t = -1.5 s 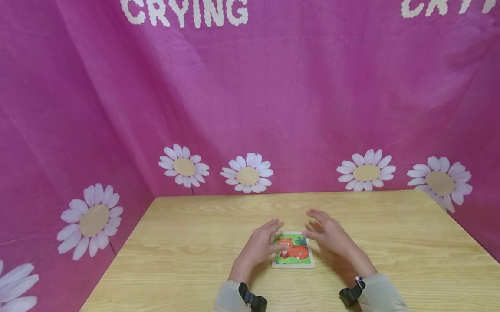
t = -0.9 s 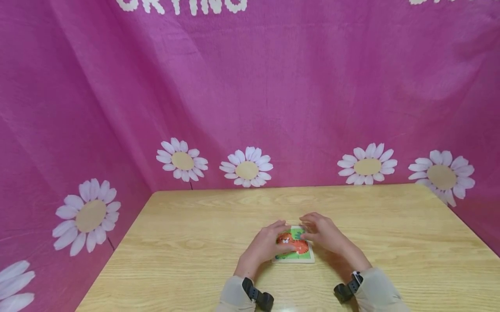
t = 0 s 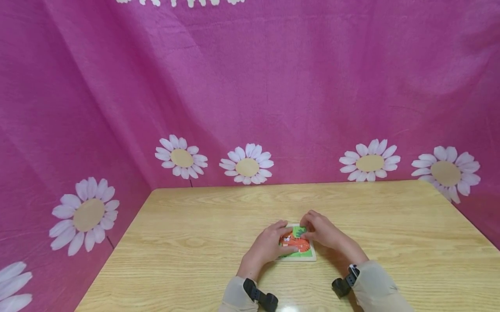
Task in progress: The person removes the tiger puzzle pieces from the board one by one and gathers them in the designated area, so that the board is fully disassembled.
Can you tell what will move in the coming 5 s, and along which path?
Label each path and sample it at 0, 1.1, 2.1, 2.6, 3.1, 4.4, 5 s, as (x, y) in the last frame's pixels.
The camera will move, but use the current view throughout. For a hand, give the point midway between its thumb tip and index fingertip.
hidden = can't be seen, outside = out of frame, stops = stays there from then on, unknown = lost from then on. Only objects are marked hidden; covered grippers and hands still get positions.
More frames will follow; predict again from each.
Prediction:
green puzzle piece with dark leaves: (301, 231) (301, 230) (301, 230) (301, 231) (301, 229) (313, 228) (319, 229)
right hand: (301, 228) (301, 226) (303, 224) (303, 224) (303, 222) (314, 221) (321, 221)

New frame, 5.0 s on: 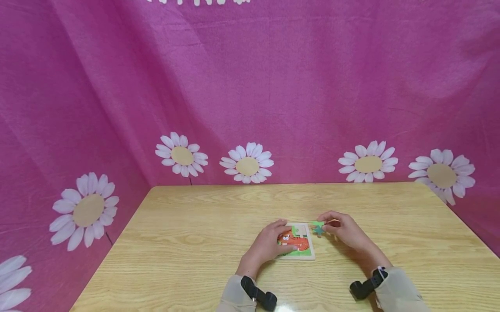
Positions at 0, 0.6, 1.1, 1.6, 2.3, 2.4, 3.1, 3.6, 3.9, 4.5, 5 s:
right hand: (320, 221) (325, 221) (328, 222) (328, 223) (326, 223) (326, 223) (317, 224) (307, 230) (303, 233) stops

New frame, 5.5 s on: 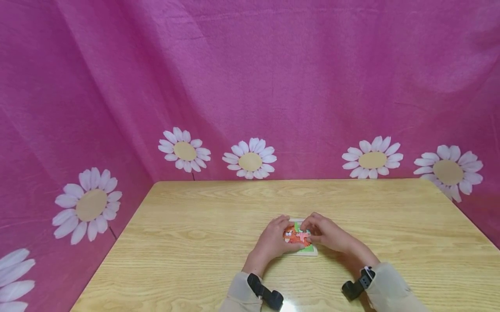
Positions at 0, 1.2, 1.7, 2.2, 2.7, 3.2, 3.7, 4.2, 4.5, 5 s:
orange puzzle piece with dark green tips: (305, 236) (306, 236) (306, 235) (308, 233) (315, 231) (322, 230) (330, 229) (336, 228) (339, 228) (345, 228)
right hand: (305, 230) (306, 229) (307, 226) (311, 226) (318, 224) (324, 223) (330, 222) (336, 221) (339, 220) (345, 220)

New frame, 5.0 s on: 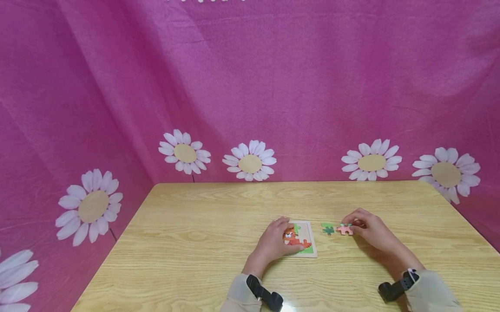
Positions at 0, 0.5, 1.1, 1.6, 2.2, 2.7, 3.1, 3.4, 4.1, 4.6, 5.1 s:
right hand: (344, 222) (346, 222) (345, 221) (345, 221) (344, 222) (332, 226) (320, 232) (311, 236) (306, 240) stops

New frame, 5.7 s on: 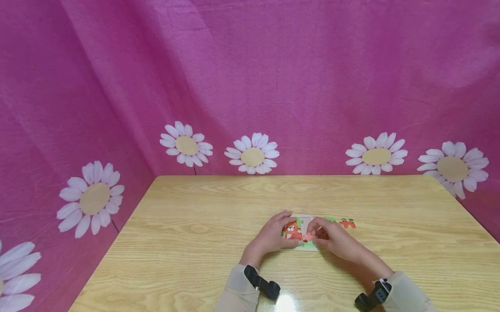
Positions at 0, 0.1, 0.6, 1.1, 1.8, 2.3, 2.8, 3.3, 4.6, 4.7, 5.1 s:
orange and light green corner puzzle piece: (309, 240) (309, 240) (310, 238) (320, 235) (335, 231) (346, 229) (355, 228) (362, 227) (366, 224) stops
right hand: (311, 232) (311, 232) (313, 229) (321, 226) (337, 223) (347, 221) (355, 220) (363, 220) stops

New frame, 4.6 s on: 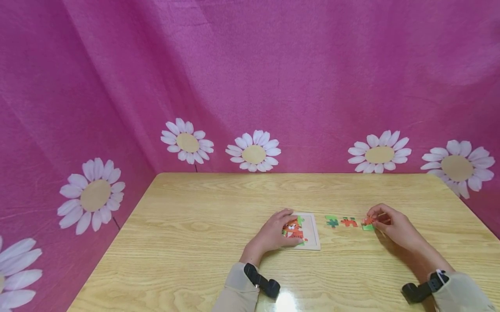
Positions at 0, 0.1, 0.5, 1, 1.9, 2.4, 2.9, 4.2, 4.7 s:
right hand: (367, 217) (368, 217) (366, 217) (366, 217) (354, 212) (334, 214) (316, 216) (300, 216) (300, 215)

